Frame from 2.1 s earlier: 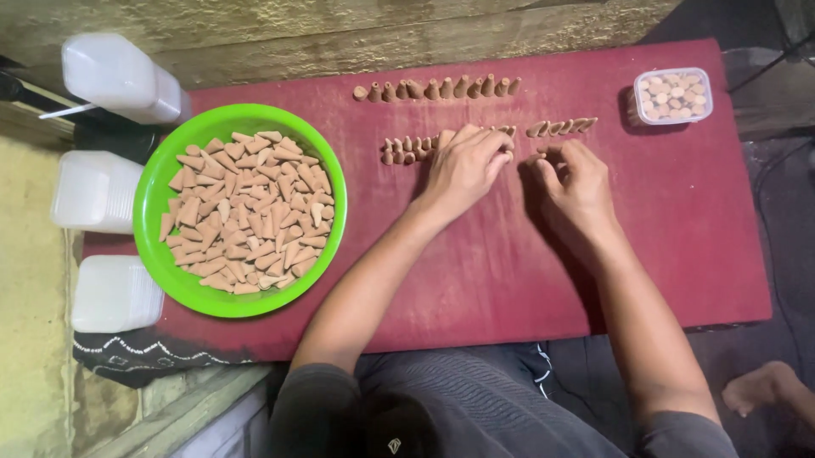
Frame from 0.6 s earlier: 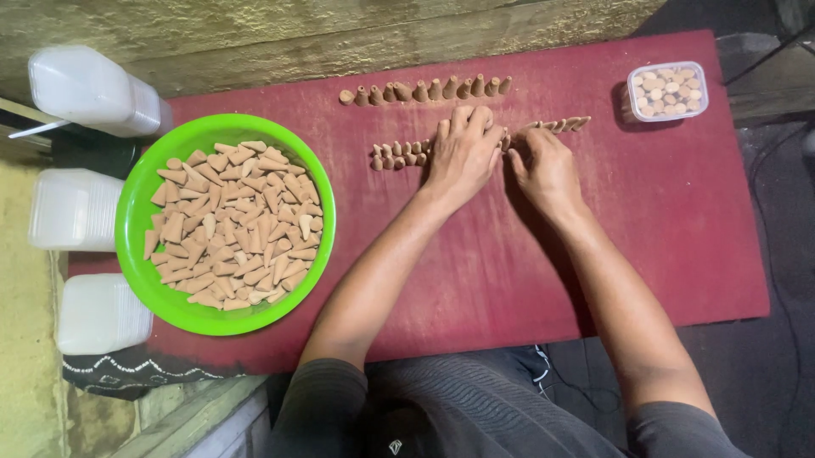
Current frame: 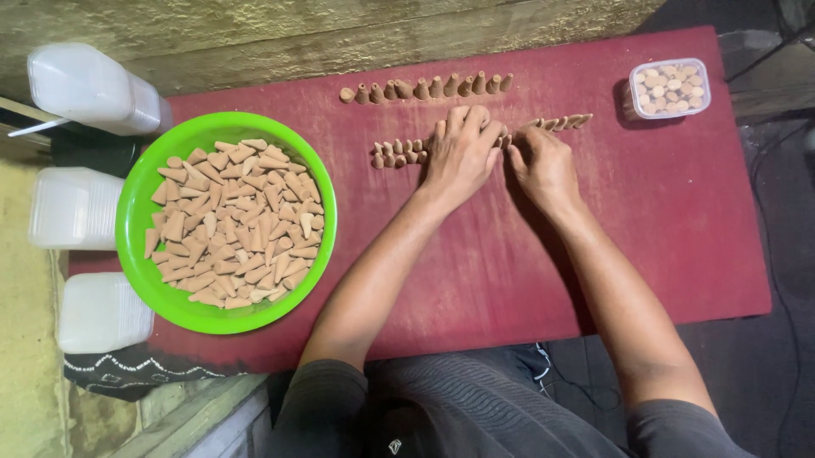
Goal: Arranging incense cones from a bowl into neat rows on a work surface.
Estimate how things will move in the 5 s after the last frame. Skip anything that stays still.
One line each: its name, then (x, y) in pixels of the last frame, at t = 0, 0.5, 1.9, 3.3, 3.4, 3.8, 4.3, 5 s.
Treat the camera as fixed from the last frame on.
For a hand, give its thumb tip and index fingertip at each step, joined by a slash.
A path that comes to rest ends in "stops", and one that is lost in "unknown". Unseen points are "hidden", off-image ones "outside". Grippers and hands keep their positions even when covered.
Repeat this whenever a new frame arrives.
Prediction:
brown incense cone: hidden hidden hidden (257, 197) (254, 197) (255, 197) (241, 206) (244, 204)
brown incense cone: hidden hidden hidden hidden hidden (176, 242) (232, 211) (231, 212)
left hand: (495, 151)/(492, 140) (438, 211)/(420, 221) (186, 320)/(155, 296) (178, 288)/(146, 265) (181, 277)/(156, 259) (179, 245)/(169, 234) (222, 208)/(224, 192) (221, 208)/(226, 189)
right hand: (511, 151)/(515, 141) (509, 182)/(515, 183) (244, 193)/(223, 183) (260, 204)/(246, 171) (259, 209)/(244, 173) (259, 202)/(242, 161) (248, 220)/(237, 196) (251, 213)/(236, 189)

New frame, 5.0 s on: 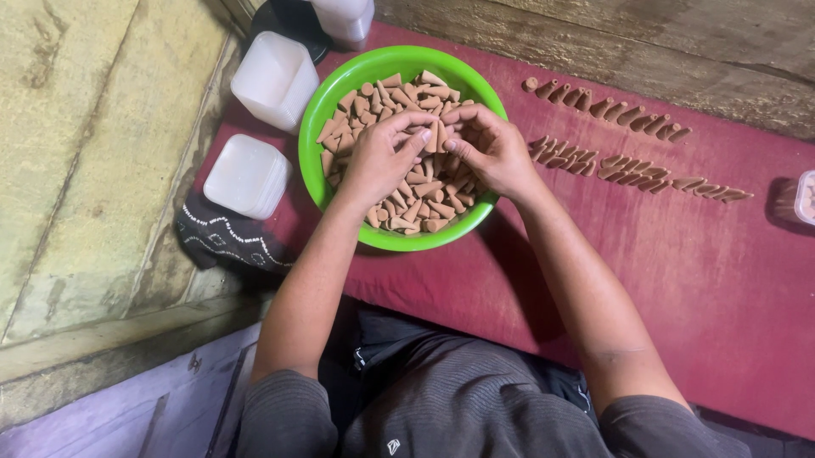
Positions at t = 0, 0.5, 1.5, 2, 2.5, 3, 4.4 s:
brown incense cone: (442, 136) (486, 190) (739, 231) (730, 196) (724, 195) (726, 190) (706, 190)
brown incense cone: (432, 137) (452, 184) (746, 211) (733, 192) (737, 191) (733, 187) (693, 188)
left hand: (429, 130)/(438, 115) (416, 189)/(420, 176) (672, 221)/(678, 212) (678, 195)/(681, 194) (672, 187)/(684, 191) (671, 194)/(683, 192) (403, 247)/(414, 235)
right hand: (443, 147)/(442, 120) (473, 193)/(476, 183) (712, 236)/(723, 229) (700, 201)/(708, 192) (697, 204)/(709, 193) (695, 200)/(700, 190) (482, 172)/(481, 157)

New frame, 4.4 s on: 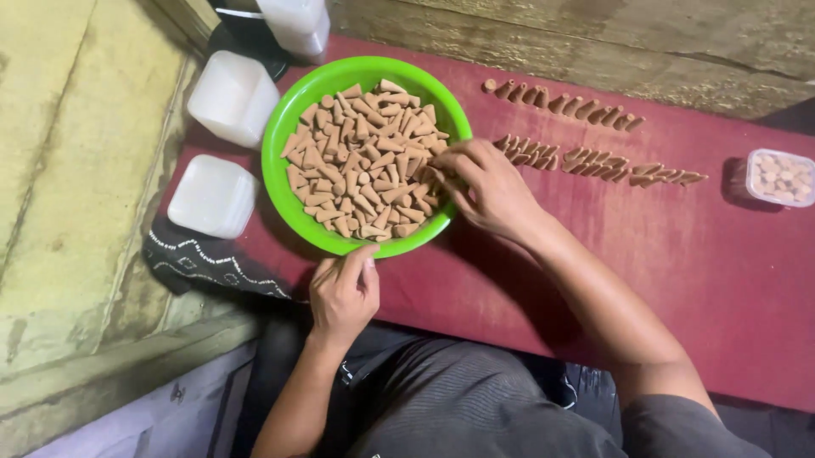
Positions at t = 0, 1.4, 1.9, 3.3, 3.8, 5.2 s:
brown incense cone: hidden hidden hidden hidden (344, 82) (402, 153)
left hand: (368, 259)/(378, 245) (314, 235)/(302, 204) (315, 231)/(303, 203) (389, 101)/(388, 103) (348, 96)/(347, 79) (399, 159)/(401, 146)
right hand: (439, 178)/(437, 164) (347, 149)/(352, 124) (348, 211)/(334, 186) (418, 158)/(412, 163) (393, 146)/(392, 135) (421, 158)/(420, 135)

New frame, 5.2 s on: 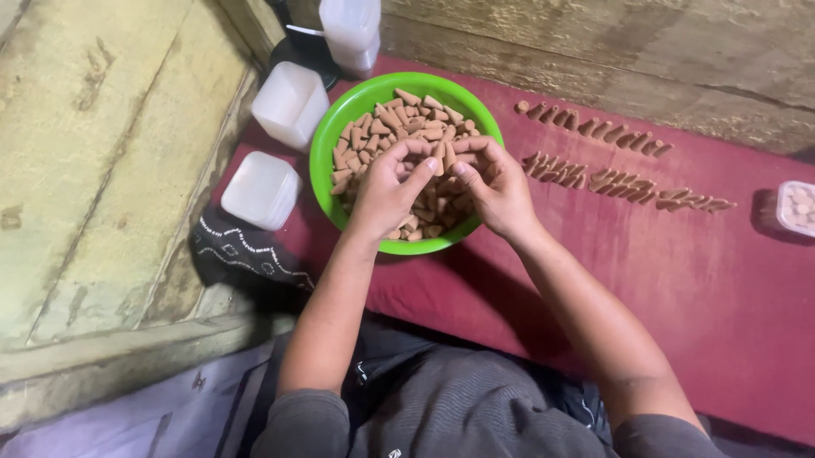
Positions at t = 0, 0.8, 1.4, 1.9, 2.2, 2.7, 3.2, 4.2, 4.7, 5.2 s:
brown incense cone: (438, 158) (561, 244) (629, 251) (646, 244) (650, 260) (673, 238) (694, 205) (701, 200) (701, 204) hidden
brown incense cone: (450, 156) (676, 289) (714, 264) (705, 263) (710, 258) (716, 254) (708, 215) (704, 212) (713, 205) hidden
left hand: (435, 162)/(437, 152) (565, 254)/(569, 242) (627, 260)/(636, 251) (634, 250)/(639, 247) (636, 258)/(647, 251) (657, 243)/(655, 240) (681, 212)/(684, 207) (688, 205)/(690, 198) (598, 224)/(609, 222) (473, 276)/(469, 277)
right hand: (455, 164)/(455, 143) (664, 291)/(663, 278) (714, 267)/(723, 256) (712, 263)/(716, 253) (711, 260)/(714, 251) (719, 252)/(724, 245) (708, 216)/(717, 209) (704, 218)/(718, 206) (711, 236)/(707, 250) (569, 219)/(559, 206)

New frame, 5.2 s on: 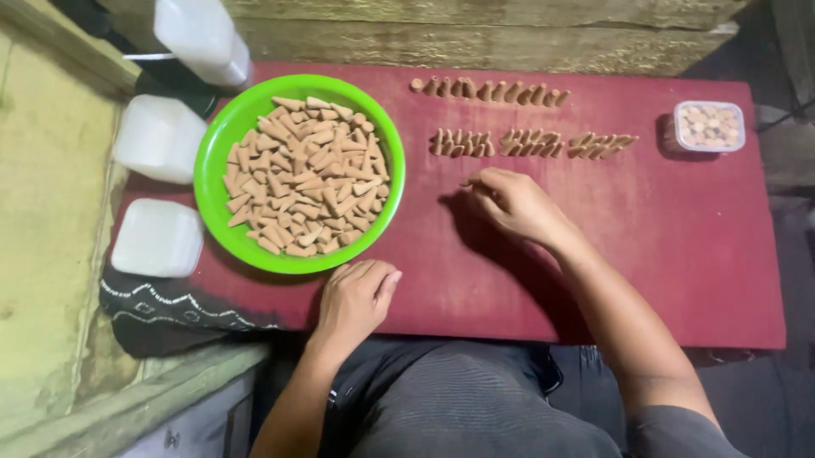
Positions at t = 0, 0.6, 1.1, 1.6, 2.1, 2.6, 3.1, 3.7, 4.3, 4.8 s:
brown incense cone: hidden hidden hidden (324, 119) (325, 105) (325, 111) (341, 95) (486, 244) (628, 237) (654, 175)
brown incense cone: hidden hidden hidden hidden (311, 110) (315, 112) (284, 111) (321, 261) (532, 230) (622, 165)
left hand: (397, 277)/(394, 278) (261, 260)/(264, 231) (248, 203)/(251, 193) (285, 132)/(277, 125) (301, 105)/(304, 95) (306, 114)/(310, 101) (277, 109)/(278, 107) (327, 267)/(322, 255) (535, 238)/(545, 227) (624, 171)/(628, 160)
right hand: (479, 196)/(467, 185) (287, 103)/(281, 95) (297, 93)/(297, 85) (323, 138)/(319, 115) (323, 115)/(324, 101) (324, 114)/(320, 103) (340, 107)/(335, 98) (484, 249)/(481, 238) (629, 241)/(633, 225) (657, 176)/(663, 164)

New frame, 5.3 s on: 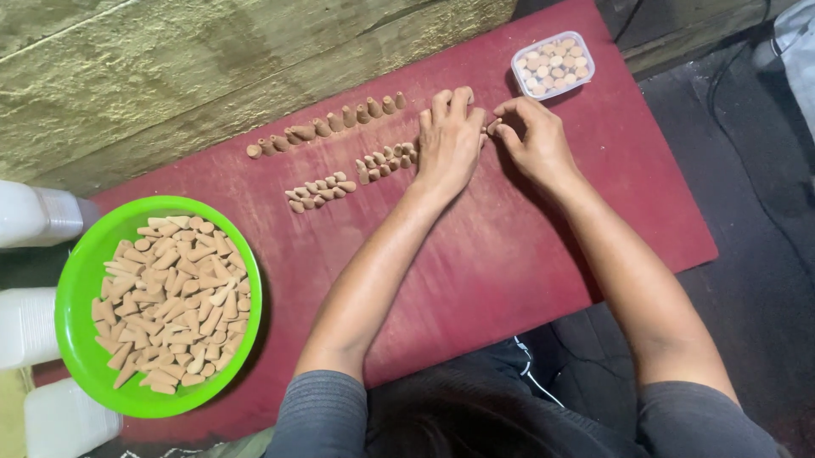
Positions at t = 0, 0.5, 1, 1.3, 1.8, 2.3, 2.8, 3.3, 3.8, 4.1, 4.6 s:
green plastic bowl of incense cones: (159, 307) (159, 307) (159, 307) (159, 307) (159, 307) (159, 307) (171, 319) (156, 331) (159, 324) (154, 329) (177, 316)
left hand: (481, 140)/(475, 129) (478, 142)/(475, 126) (468, 139)/(466, 123) (429, 175)/(416, 186) (337, 324)/(332, 336) (131, 403)/(74, 412) (204, 424)/(160, 411) (151, 432)/(119, 410) (154, 427)/(121, 406) (143, 440)/(135, 404) (162, 423)/(165, 409)
right hand: (498, 128)/(494, 112) (491, 128)/(490, 112) (503, 128)/(501, 111) (512, 139)/(514, 156) (399, 267)/(395, 267) (210, 351)/(168, 295) (133, 376)/(101, 350) (156, 359)/(143, 328) (154, 372)/(136, 364) (154, 327)/(130, 283) (138, 401)/(120, 389)

